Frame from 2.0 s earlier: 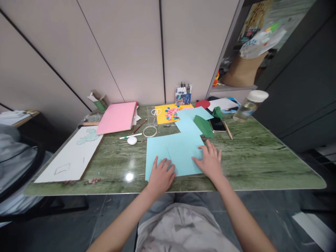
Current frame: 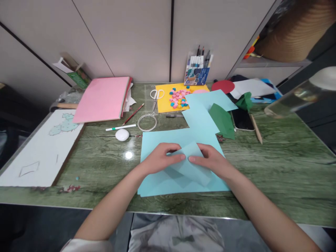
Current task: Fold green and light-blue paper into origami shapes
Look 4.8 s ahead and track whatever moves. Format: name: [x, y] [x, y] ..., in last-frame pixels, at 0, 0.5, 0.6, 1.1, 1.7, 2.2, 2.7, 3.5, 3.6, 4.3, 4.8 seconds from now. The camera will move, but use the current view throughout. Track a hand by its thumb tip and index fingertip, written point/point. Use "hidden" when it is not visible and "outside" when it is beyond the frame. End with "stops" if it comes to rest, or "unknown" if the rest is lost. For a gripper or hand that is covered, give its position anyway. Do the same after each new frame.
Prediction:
light-blue paper with diagonal crease: [190, 162] [189, 163] [188, 163] [185, 157] [191, 158] [195, 145] [184, 152] [185, 148] [185, 148] [185, 153] [188, 165]
left hand: [186, 156]/[181, 161] [185, 154]/[179, 160] [184, 154]/[179, 159] [181, 145]/[169, 153] [186, 162]/[176, 161] [177, 142]/[170, 125] [181, 144]/[183, 137] [177, 147]/[179, 138] [177, 147]/[178, 137] [175, 144]/[176, 127] [186, 158]/[191, 151]
right hand: [189, 158]/[185, 155] [187, 156]/[189, 157] [187, 155]/[194, 157] [188, 152]/[197, 157] [190, 148]/[193, 154] [197, 143]/[198, 149] [191, 147]/[196, 155] [201, 137]/[200, 141] [199, 139]/[199, 142] [192, 145]/[193, 145] [188, 155]/[188, 155]

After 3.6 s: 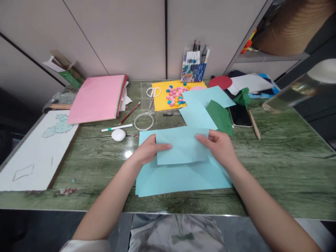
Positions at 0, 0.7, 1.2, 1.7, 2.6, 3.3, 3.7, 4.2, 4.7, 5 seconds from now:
light-blue paper with diagonal crease: [182, 146] [182, 151] [185, 162] [184, 166] [185, 169] [185, 169] [182, 158] [181, 159] [181, 164] [178, 160]
left hand: [174, 146]/[175, 136] [172, 143]/[173, 126] [182, 157]/[187, 149] [182, 157]/[183, 150] [184, 161]/[183, 164] [184, 160]/[183, 164] [179, 148]/[178, 150] [178, 146]/[176, 148] [183, 153]/[183, 154] [176, 146]/[176, 146]
right hand: [196, 137]/[196, 140] [189, 143]/[190, 143] [185, 154]/[185, 154] [184, 156]/[185, 159] [187, 161]/[187, 164] [187, 160]/[188, 164] [188, 149]/[190, 134] [190, 148]/[187, 147] [188, 152]/[187, 154] [195, 148]/[195, 153]

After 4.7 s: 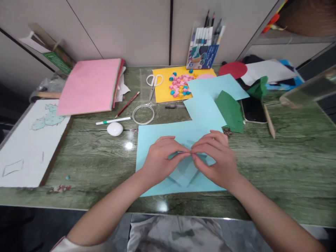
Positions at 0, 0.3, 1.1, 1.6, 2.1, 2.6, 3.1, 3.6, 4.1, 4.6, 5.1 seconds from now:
light-blue paper with diagonal crease: [185, 167] [182, 163] [185, 166] [181, 152] [179, 151] [184, 165] [186, 167] [186, 160] [185, 166] [185, 164] [185, 162]
left hand: [189, 154]/[189, 156] [181, 146]/[181, 147] [184, 154]/[188, 154] [175, 144]/[182, 134] [172, 146]/[177, 126] [183, 151]/[183, 152] [177, 151]/[179, 154] [164, 137]/[166, 137] [181, 154]/[183, 155] [176, 150]/[177, 152] [175, 145]/[176, 141]
right hand: [195, 153]/[193, 156] [202, 149]/[202, 154] [192, 153]/[193, 156] [189, 148]/[188, 142] [189, 144]/[185, 132] [189, 153]/[185, 152] [190, 152]/[187, 153] [196, 146]/[194, 147] [188, 154]/[186, 155] [191, 150]/[188, 152] [193, 148]/[192, 149]

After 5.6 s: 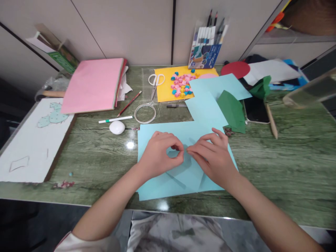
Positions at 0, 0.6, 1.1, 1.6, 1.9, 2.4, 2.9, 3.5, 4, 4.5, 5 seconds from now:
light-blue paper with diagonal crease: [186, 166] [188, 158] [185, 166] [187, 160] [187, 163] [184, 162] [183, 156] [194, 186] [187, 164] [189, 166] [191, 167]
left hand: [180, 151]/[181, 153] [177, 145]/[179, 139] [178, 152]/[181, 154] [169, 143]/[172, 145] [183, 149]/[183, 150] [180, 144]/[180, 147] [176, 142]/[175, 143] [193, 168]/[197, 158] [186, 156]/[183, 156] [186, 155]/[187, 159] [189, 156]/[190, 161]
right hand: [190, 151]/[188, 152] [196, 144]/[194, 145] [190, 151]/[187, 152] [194, 146]/[193, 148] [192, 149]/[190, 150] [198, 148]/[197, 151] [203, 143]/[204, 146] [189, 162]/[181, 150] [194, 150]/[193, 151] [189, 154]/[188, 154] [189, 154]/[191, 155]

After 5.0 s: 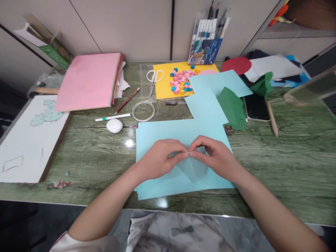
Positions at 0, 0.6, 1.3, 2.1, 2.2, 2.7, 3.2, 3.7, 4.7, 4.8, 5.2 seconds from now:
light-blue paper with diagonal crease: [191, 167] [192, 166] [191, 164] [189, 165] [190, 164] [185, 164] [184, 166] [184, 163] [187, 163] [187, 163] [186, 148]
left hand: [188, 155]/[190, 160] [190, 155]/[189, 161] [187, 152]/[182, 156] [186, 150]/[181, 155] [186, 150]/[181, 155] [187, 155]/[169, 155] [188, 152]/[166, 150] [186, 149]/[166, 150] [185, 158]/[178, 150] [184, 158]/[177, 150] [179, 147]/[172, 135]
right hand: [189, 153]/[190, 154] [190, 153]/[191, 154] [191, 147]/[193, 146] [192, 146]/[197, 148] [192, 146]/[197, 148] [196, 140]/[207, 147] [199, 139]/[208, 147] [196, 145]/[197, 146] [205, 133]/[214, 142] [206, 133]/[215, 142] [204, 136]/[205, 132]

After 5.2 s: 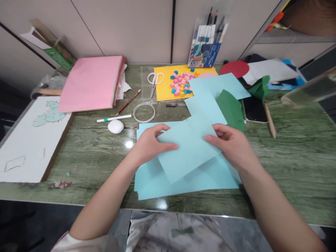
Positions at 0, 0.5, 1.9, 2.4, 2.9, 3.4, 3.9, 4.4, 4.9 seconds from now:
light-blue paper with diagonal crease: [186, 149] [186, 136] [184, 132] [174, 125] [182, 139] [183, 141] [184, 146] [185, 145] [172, 140]
narrow light-blue paper strip: hidden [217, 123] [220, 124] [237, 113] [283, 97] [253, 112] [257, 114] stops
light-blue rectangular paper: [205, 109] [205, 109] [205, 109] [205, 109] [205, 109] [205, 109] [205, 109] [205, 109] [242, 94]
left hand: [179, 147]/[173, 136] [172, 132]/[159, 113] [180, 142]/[174, 115] [174, 136]/[165, 110] [178, 144]/[178, 122] [178, 147]/[178, 124] [182, 153]/[184, 132] [180, 157]/[187, 138] [176, 149]/[174, 129]
right hand: [204, 137]/[204, 133] [212, 128]/[215, 133] [216, 127]/[217, 135] [232, 120]/[231, 127] [273, 103]/[271, 111] [243, 111]/[249, 101] [219, 119]/[221, 115] [224, 121]/[226, 115] [254, 107]/[255, 107]

